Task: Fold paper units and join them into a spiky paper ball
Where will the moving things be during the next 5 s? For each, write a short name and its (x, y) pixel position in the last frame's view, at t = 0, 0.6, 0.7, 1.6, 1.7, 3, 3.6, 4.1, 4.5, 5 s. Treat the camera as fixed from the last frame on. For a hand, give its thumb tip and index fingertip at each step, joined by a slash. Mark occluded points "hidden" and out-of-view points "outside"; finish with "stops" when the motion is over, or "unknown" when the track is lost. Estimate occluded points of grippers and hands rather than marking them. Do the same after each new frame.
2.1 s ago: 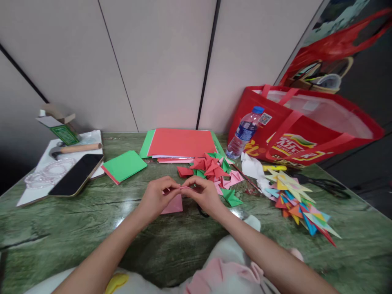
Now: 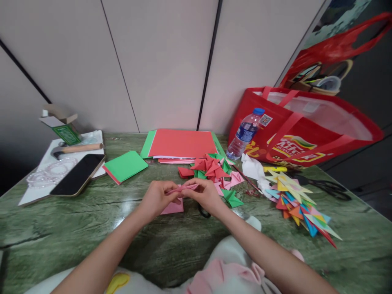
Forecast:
pink folded paper unit: (183, 189) (180, 197) (180, 197) (181, 187) (182, 187) (210, 160) stops
pink square paper sheet: (173, 207) (173, 207) (173, 207) (173, 207) (173, 207) (175, 198) (176, 189) (170, 187) (171, 188) (175, 185)
left hand: (184, 193)/(183, 197) (186, 200)/(185, 207) (185, 201)/(185, 208) (184, 193)/(179, 196) (182, 190)/(178, 188) (170, 199)/(176, 190) (170, 171)/(166, 162) (172, 179)/(172, 175) (170, 182)/(174, 177) (175, 185)/(182, 180)
right hand: (181, 193)/(182, 190) (182, 190)/(186, 196) (183, 189)/(186, 195) (179, 194)/(182, 199) (180, 191)/(183, 197) (181, 195)/(180, 191) (184, 188)/(190, 187) (187, 191)/(175, 189) (177, 205)/(173, 190) (181, 189)/(183, 189)

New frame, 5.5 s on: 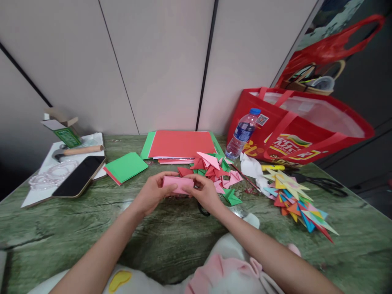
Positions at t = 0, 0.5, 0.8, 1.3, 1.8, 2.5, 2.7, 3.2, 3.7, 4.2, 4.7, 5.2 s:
left hand: (181, 187)/(179, 175) (180, 185)/(178, 179) (179, 184)/(178, 178) (180, 185)/(177, 179) (178, 181)/(178, 176) (180, 183)/(179, 177) (180, 184)/(178, 178) (181, 185)/(180, 179) (183, 186)/(183, 180) (182, 185)/(182, 183) (184, 187)/(184, 184) (192, 192)/(193, 195)
right hand: (183, 187)/(183, 181) (184, 188)/(183, 184) (184, 187)/(182, 183) (184, 187)/(182, 184) (183, 187)/(183, 183) (184, 187)/(183, 183) (184, 187)/(183, 183) (186, 182)/(183, 183) (187, 182)/(184, 185) (188, 181)/(185, 184) stops

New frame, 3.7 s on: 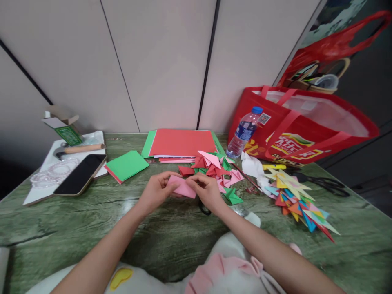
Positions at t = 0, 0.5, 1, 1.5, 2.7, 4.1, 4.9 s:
left hand: (183, 185)/(184, 179) (183, 183)/(183, 181) (185, 186)/(185, 182) (193, 191)/(194, 194) (195, 193)/(199, 202) (193, 191)/(193, 199) (185, 187)/(183, 184)

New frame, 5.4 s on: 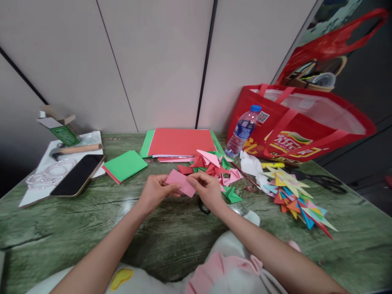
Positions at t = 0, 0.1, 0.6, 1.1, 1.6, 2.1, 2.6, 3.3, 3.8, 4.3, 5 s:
left hand: (185, 187)/(182, 183) (184, 186)/(182, 183) (180, 181)/(177, 180) (180, 187)/(182, 182) (184, 186)/(185, 186) (182, 182)/(183, 180) (180, 180)/(179, 178) (178, 180)/(178, 178) (180, 192)/(179, 173) (182, 192)/(182, 168) (176, 175)/(180, 175)
right hand: (189, 178)/(188, 182) (189, 179)/(187, 182) (189, 178)/(187, 181) (185, 184)/(184, 188) (181, 193)/(184, 173) (186, 189)/(186, 173) (187, 186)/(187, 175) (190, 179)/(191, 174) (186, 185)/(183, 183) (189, 180)/(188, 175) (189, 180)/(190, 169)

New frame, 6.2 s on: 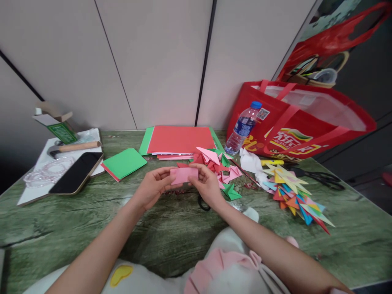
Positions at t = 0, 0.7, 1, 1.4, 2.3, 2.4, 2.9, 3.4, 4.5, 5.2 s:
left hand: (178, 177)/(179, 169) (181, 180)/(182, 175) (177, 174)/(180, 171) (182, 182)/(181, 169) (183, 185)/(184, 176) (183, 184)/(184, 177) (184, 185)/(186, 180) stops
right hand: (189, 178)/(190, 168) (182, 188)/(180, 186) (182, 182)/(183, 183) (183, 181)/(185, 181) (185, 182)/(186, 177) (185, 183)/(186, 177) (184, 183)/(186, 178) (184, 183)/(186, 178) (183, 185)/(185, 179) (188, 186)/(186, 175)

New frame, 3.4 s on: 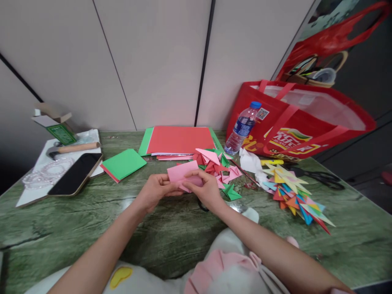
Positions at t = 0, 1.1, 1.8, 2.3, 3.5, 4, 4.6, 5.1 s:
pink square paper sheet: (184, 175) (183, 174) (181, 173) (180, 172) (179, 180) (182, 189) (179, 186) (181, 191)
left hand: (184, 184)/(186, 179) (186, 185)/(187, 183) (184, 184)/(185, 180) (182, 181)/(183, 178) (180, 187)/(179, 187) (179, 184)/(177, 183) (179, 183)/(176, 189) (180, 183)/(180, 190)
right hand: (184, 182)/(186, 178) (182, 185)/(185, 179) (188, 186)/(186, 174) (185, 185)/(185, 171) (192, 178)/(189, 169) (186, 184)/(182, 176) (183, 183)/(182, 177) (188, 177)/(182, 172)

